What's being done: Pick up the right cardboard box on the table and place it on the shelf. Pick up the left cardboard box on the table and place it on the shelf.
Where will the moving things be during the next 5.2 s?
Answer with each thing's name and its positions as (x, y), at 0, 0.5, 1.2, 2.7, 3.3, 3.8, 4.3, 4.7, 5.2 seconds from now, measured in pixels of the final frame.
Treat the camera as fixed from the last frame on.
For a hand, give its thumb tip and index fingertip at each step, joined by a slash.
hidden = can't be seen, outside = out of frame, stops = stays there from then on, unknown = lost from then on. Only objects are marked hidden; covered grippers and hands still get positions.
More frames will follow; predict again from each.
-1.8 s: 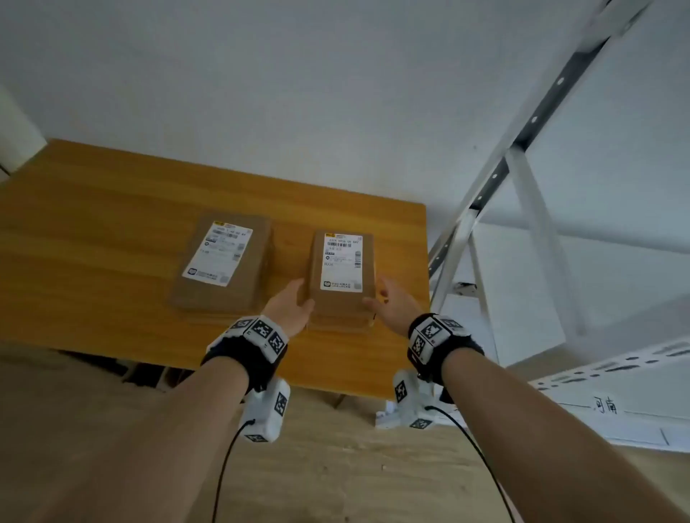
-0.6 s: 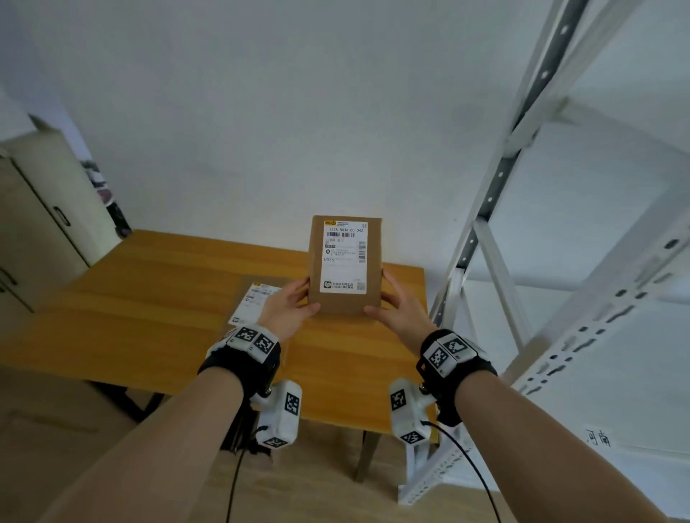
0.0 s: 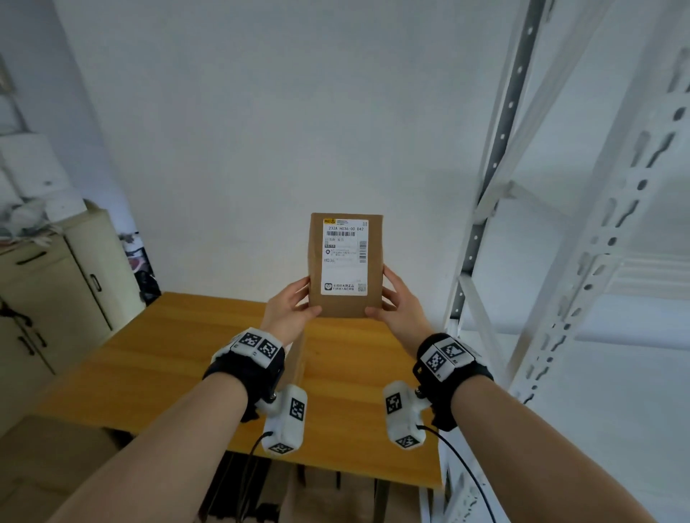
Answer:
small taped cardboard box: (345, 265) (348, 260) (479, 421) outside outside outside outside stops
left hand: (321, 312)/(311, 277) (323, 311)/(310, 273) outside/(404, 456) outside outside outside outside outside outside
right hand: (367, 314)/(381, 267) (372, 312)/(386, 262) outside/(534, 425) outside outside outside outside outside outside

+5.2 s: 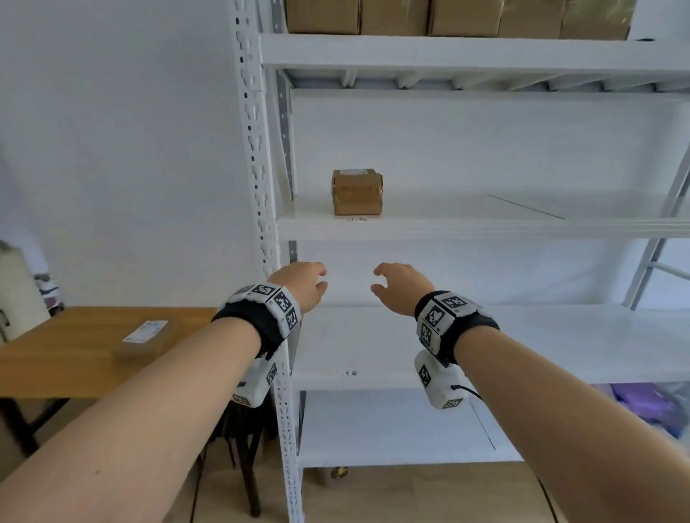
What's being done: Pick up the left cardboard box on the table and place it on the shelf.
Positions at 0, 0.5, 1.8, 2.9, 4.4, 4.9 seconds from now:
larger flat cardboard box: (147, 339) (147, 339) (147, 339) (145, 336) (120, 247) (124, 269)
left hand: (325, 280)/(324, 271) (253, 351)/(253, 351) (75, 347)/(83, 345) (123, 346)/(122, 342) (88, 274)/(87, 253) (81, 307)/(86, 278)
right hand: (375, 282)/(375, 269) (314, 352)/(314, 341) (131, 346)/(140, 345) (144, 344)/(163, 334) (129, 276)/(150, 250) (127, 307)/(155, 273)

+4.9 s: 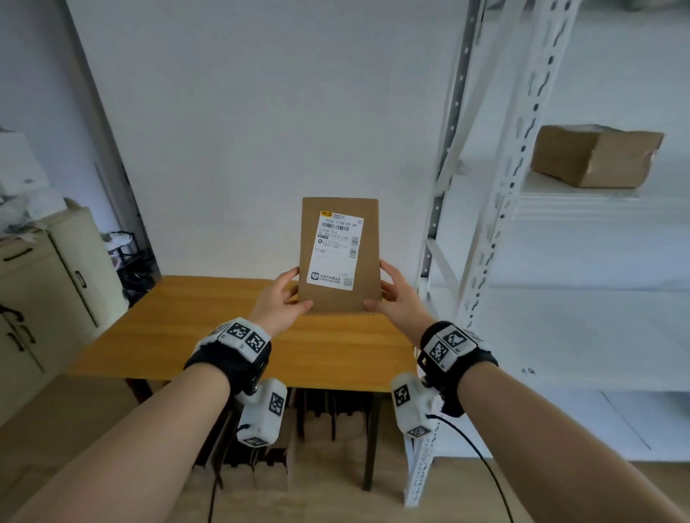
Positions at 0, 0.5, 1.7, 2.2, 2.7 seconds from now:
larger flat cardboard box: (340, 254) (448, 292) (609, 322) (533, 304) (519, 311)
left hand: (313, 305)/(301, 267) (422, 353)/(398, 302) (593, 354)/(563, 329) (520, 321)/(502, 309) (506, 325)/(491, 315)
right hand: (361, 306)/(375, 261) (476, 357)/(486, 305) (638, 361)/(625, 329) (552, 325)/(547, 310) (542, 332)/(534, 320)

